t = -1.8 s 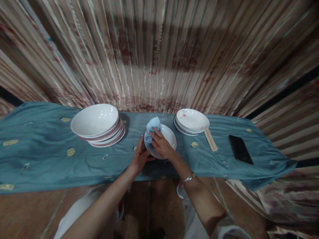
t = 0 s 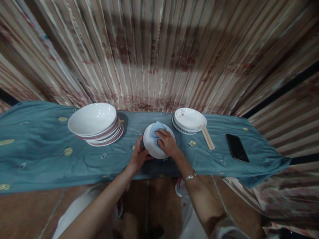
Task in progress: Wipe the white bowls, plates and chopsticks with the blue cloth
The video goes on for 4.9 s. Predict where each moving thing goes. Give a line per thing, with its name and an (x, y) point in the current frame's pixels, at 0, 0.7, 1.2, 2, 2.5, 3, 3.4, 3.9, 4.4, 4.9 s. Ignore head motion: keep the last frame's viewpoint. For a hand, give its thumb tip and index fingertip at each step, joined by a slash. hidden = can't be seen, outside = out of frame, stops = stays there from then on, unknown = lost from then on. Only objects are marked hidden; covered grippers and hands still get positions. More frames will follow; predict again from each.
light blue cloth: (157, 131) (158, 150) (168, 139) (158, 127) (147, 132) (151, 150) (160, 154) (172, 139) (177, 139) (175, 141)
left hand: (151, 150)/(144, 136) (150, 150)/(143, 137) (150, 150)/(144, 137) (152, 150)/(144, 136) (151, 150)/(144, 137) (152, 152)/(145, 137) (150, 151)/(144, 137) (150, 149)/(145, 135) (146, 150)/(145, 136) (158, 159)/(162, 158)
right hand: (158, 139)/(154, 133) (159, 155)/(155, 154) (170, 143)/(168, 145) (157, 133)/(156, 125) (147, 142)/(142, 133) (152, 153)/(148, 154) (164, 157)/(163, 160) (176, 145)/(171, 146) (178, 142)/(174, 142) (178, 141)/(174, 141)

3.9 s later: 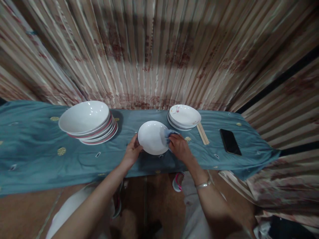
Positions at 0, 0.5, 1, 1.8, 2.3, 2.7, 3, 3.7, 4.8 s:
white plate with a dark rim: (154, 137) (153, 138) (153, 137) (155, 134) (149, 135) (146, 134) (143, 135) (143, 138) (146, 139)
light blue cloth: (167, 136) (172, 135) (170, 137) (167, 122) (142, 126) (163, 116) (161, 126) (149, 138) (158, 133)
left hand: (145, 146)/(140, 132) (142, 147)/(140, 134) (153, 156)/(157, 154) (150, 142)/(150, 141) (139, 137)/(139, 135) (135, 134)/(135, 135) (131, 133)/(133, 132) (130, 135)/(132, 130) (135, 137)/(134, 135)
right hand: (170, 142)/(166, 142) (173, 139)/(169, 138) (173, 137)/(169, 137) (164, 135)/(164, 123) (142, 141)/(139, 127) (157, 130)/(159, 118) (155, 135)/(158, 126) (144, 152)/(147, 139) (154, 147)/(157, 135)

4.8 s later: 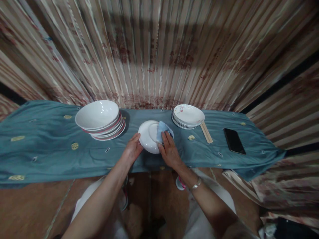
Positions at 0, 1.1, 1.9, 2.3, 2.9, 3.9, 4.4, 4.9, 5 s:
light blue cloth: (163, 131) (146, 140) (144, 122) (156, 117) (165, 125) (165, 141) (148, 145) (138, 132) (139, 129)
right hand: (159, 144)/(163, 132) (143, 161)/(142, 145) (145, 132)/(143, 125) (156, 123)/(153, 120) (165, 131)/(164, 127) (164, 153)/(160, 149) (150, 158)/(142, 151) (142, 147)/(137, 138) (142, 142)/(138, 134)

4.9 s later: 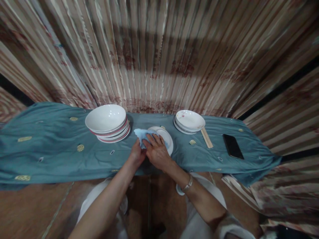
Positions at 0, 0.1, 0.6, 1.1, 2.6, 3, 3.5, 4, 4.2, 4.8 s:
light blue cloth: (143, 135) (144, 133) (156, 124) (170, 133) (171, 139) (167, 142) (159, 140) (149, 126) (152, 125) (172, 137)
left hand: (142, 136)/(146, 134) (142, 136)/(146, 135) (149, 138)/(150, 136) (149, 138)/(149, 136) (151, 138)/(150, 136) (151, 139)/(151, 136) (152, 139)/(153, 137) (154, 140)/(154, 138) (154, 140)/(153, 138) (150, 135)/(148, 133)
right hand: (146, 150)/(142, 141) (147, 145)/(143, 137) (155, 131)/(153, 127) (167, 141)/(166, 135) (166, 150)/(170, 141) (159, 160)/(167, 145) (159, 157)/(158, 143) (152, 131)/(148, 130) (156, 125)/(152, 128) (170, 128)/(168, 134)

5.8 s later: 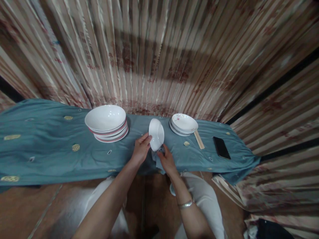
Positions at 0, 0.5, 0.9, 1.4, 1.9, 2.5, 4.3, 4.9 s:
white plate with a dark rim: (157, 135) (164, 136) (165, 143) (166, 146) (174, 140) (187, 124) (186, 120) (186, 120)
light blue cloth: (159, 160) (162, 156) (172, 169) (170, 171) (174, 164) hidden (185, 137) (178, 146)
left hand: (154, 136)/(154, 134) (162, 146)/(168, 143) (169, 158)/(177, 155) (167, 162)/(171, 150) (161, 143)/(158, 137) (180, 127)/(178, 124) unknown
right hand: (158, 151)/(160, 143) (163, 145)/(164, 140) (170, 150)/(167, 157) (172, 154)/(167, 156) (183, 152)/(178, 155) unknown

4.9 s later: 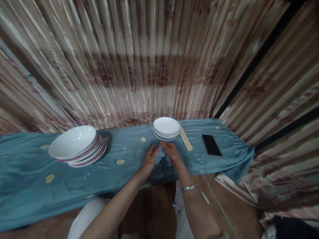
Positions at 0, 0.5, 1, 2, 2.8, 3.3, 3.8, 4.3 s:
light blue cloth: (161, 155) (152, 163) (157, 162) (173, 159) (183, 155) (185, 157) (185, 170) (184, 176)
pair of wooden chopsticks: hidden hidden hidden hidden (184, 137) (183, 140) (182, 150) (179, 151)
left hand: (158, 148)/(157, 145) (152, 158)/(150, 154) (158, 160)/(158, 154) (163, 161)/(162, 157) (164, 161)/(163, 158) (164, 161)/(163, 158) (171, 162)/(170, 160) (178, 165)/(177, 162)
right hand: (161, 142)/(159, 148) (149, 152)/(146, 152) (157, 153)/(153, 152) (174, 148)/(173, 150) (186, 147)/(188, 147) (186, 149)/(190, 149) (187, 160)/(189, 160) (184, 163)/(187, 162)

